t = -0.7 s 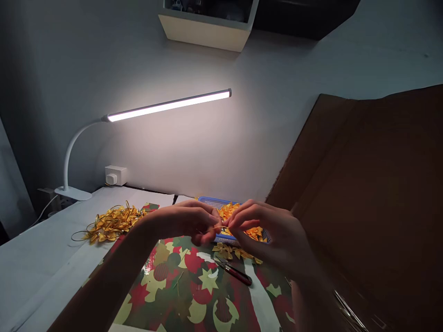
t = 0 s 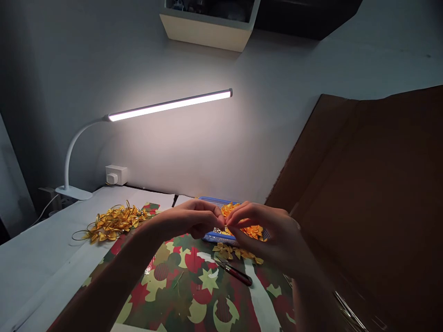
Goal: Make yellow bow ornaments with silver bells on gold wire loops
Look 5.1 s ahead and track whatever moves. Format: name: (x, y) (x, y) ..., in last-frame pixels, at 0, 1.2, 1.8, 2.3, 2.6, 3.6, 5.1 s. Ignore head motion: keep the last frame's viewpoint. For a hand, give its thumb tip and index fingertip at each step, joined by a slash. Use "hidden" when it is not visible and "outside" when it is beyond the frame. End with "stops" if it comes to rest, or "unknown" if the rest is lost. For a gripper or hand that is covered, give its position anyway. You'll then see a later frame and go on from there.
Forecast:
left hand: (225, 226)/(216, 227) (229, 216)/(217, 219) (233, 211)/(226, 218) (232, 217)/(226, 223) (231, 216)/(225, 223) (227, 216)/(221, 225) (228, 215)/(220, 220)
right hand: (231, 226)/(231, 232) (235, 222)/(235, 222) (240, 221)/(236, 214) (239, 221)/(237, 221) (238, 220)/(237, 222) (236, 218)/(230, 219) (249, 202)/(244, 203)

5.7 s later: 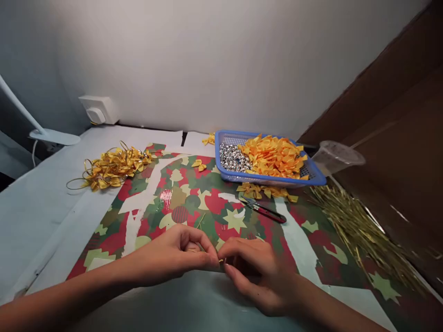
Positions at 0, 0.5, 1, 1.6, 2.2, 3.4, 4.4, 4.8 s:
thin gold wire loop: (220, 261) (220, 269) (222, 269) (223, 270) (223, 271) (222, 275) (222, 278) (219, 278)
left hand: (220, 260)/(213, 271) (219, 266)/(215, 276) (220, 266)/(216, 278) (219, 269)/(216, 278) (219, 272)/(216, 281) (217, 277)/(216, 283) (211, 284)/(216, 285) (212, 283)/(215, 286)
right hand: (229, 266)/(220, 273) (228, 270)/(222, 278) (228, 269)/(228, 281) (228, 270)/(228, 285) (229, 269)/(226, 286) (231, 272)/(222, 281) (233, 278)/(232, 279) (220, 279)/(225, 282)

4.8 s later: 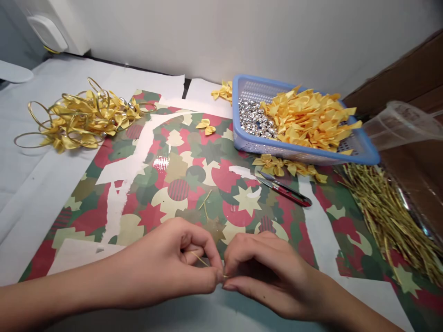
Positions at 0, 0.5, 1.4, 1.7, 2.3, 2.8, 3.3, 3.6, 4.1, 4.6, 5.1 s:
yellow ribbon bow: (206, 126) (206, 126) (206, 126) (206, 126) (206, 126) (206, 126) (206, 126) (204, 128) (243, 216) (240, 223) (244, 223)
thin gold wire loop: (223, 276) (220, 288) (193, 282) (229, 272) (264, 207) hidden hidden hidden hidden (259, 203) (257, 202)
left hand: (213, 280)/(217, 286) (210, 296)/(216, 303) (197, 315)/(208, 318) (222, 281)/(212, 288) (199, 195)/(194, 212) (223, 224)/(217, 227) (199, 113)/(197, 112) (202, 127)/(193, 129) (242, 211)/(219, 214) (241, 217)/(212, 212) (234, 217)/(208, 207)
right hand: (227, 282)/(230, 280) (222, 295)/(230, 298) (213, 325)/(222, 315) (245, 298)/(250, 279) (306, 200)/(296, 208) (234, 244)/(236, 223) (252, 229)/(241, 241) (259, 217)/(246, 234) (262, 215)/(247, 232) (269, 212)/(257, 235) (267, 211)/(252, 235)

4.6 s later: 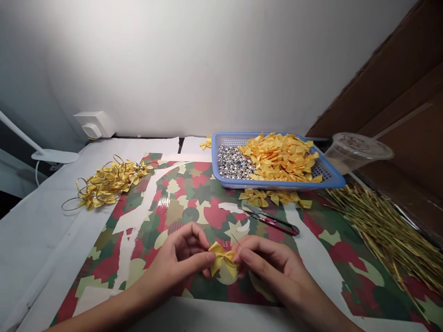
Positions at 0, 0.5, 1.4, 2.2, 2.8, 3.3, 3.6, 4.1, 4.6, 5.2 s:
thin gold wire loop: (235, 240) (237, 239) hidden hidden hidden (242, 270) (243, 270) (234, 265) hidden hidden
left hand: (222, 252)/(204, 251) (216, 253)/(201, 246) (207, 264)/(224, 285) (220, 271)/(227, 263) (222, 279)/(234, 267) (213, 258)/(214, 265) (214, 263)/(215, 259) (215, 257)/(218, 255) (214, 257)/(214, 255) (205, 256)/(206, 271)
right hand: (240, 247)/(239, 269) (242, 246)/(239, 270) (238, 266)/(234, 289) (234, 274)/(226, 290) (236, 257)/(234, 278) (240, 252)/(246, 275) (238, 249)/(240, 269) (239, 262)/(261, 290) (231, 269)/(254, 292) (228, 272)/(254, 291)

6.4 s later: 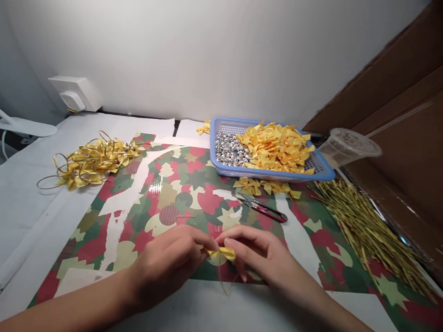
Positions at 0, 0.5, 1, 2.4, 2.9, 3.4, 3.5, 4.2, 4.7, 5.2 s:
yellow ribbon bow: (221, 254) (219, 259) (230, 283) (213, 278) stops
thin gold wire loop: (223, 284) (221, 289) (235, 258) (238, 261) (239, 268) (237, 268) (236, 264) (215, 259) (212, 265) (210, 263)
left hand: (197, 245)/(192, 274) (198, 246)/(202, 274) (208, 270)/(213, 307) unknown
right hand: (224, 236)/(216, 246) (217, 243)/(222, 253) (241, 220)/(240, 232) (254, 213)/(252, 222) (253, 216)/(251, 221) (250, 230)/(249, 234) (248, 238)/(246, 241) (239, 156)/(238, 161) (217, 160)/(217, 155) (217, 155)/(216, 154)

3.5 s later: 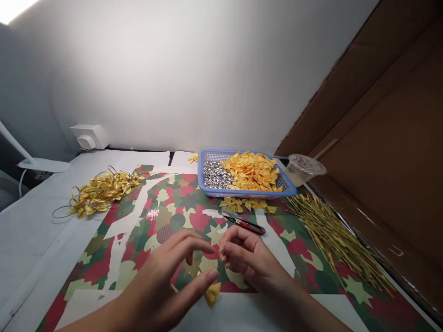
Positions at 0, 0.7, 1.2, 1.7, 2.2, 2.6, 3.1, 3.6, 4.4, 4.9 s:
yellow ribbon bow: (211, 291) (211, 291) (211, 291) (211, 291) (211, 291) (211, 291) (211, 291) (211, 291) (212, 257) (191, 229)
thin gold wire loop: (217, 264) (205, 268) (204, 273) (202, 272) (195, 263) (193, 263) (193, 263) (191, 260) (203, 217) (197, 214)
small silver bell: hidden hidden hidden hidden (195, 210) (192, 219) (192, 222) (186, 228) (200, 225) (195, 221)
left hand: (209, 280)/(212, 273) (200, 249)/(198, 259) (199, 254)/(199, 264) (200, 250)/(197, 261) (193, 237)/(192, 247) (193, 236)/(191, 247) (192, 235)/(191, 246) (190, 232)/(190, 243) (205, 267)/(206, 262) (200, 263)/(193, 256)
right hand: (222, 242)/(226, 248) (224, 181)/(222, 186) (208, 185)/(208, 181) (207, 181)/(207, 180) (195, 215)/(196, 211) (194, 223)/(194, 217) (195, 226)/(194, 222) (190, 229)/(189, 226) (205, 206)/(212, 206) (201, 201)/(206, 202)

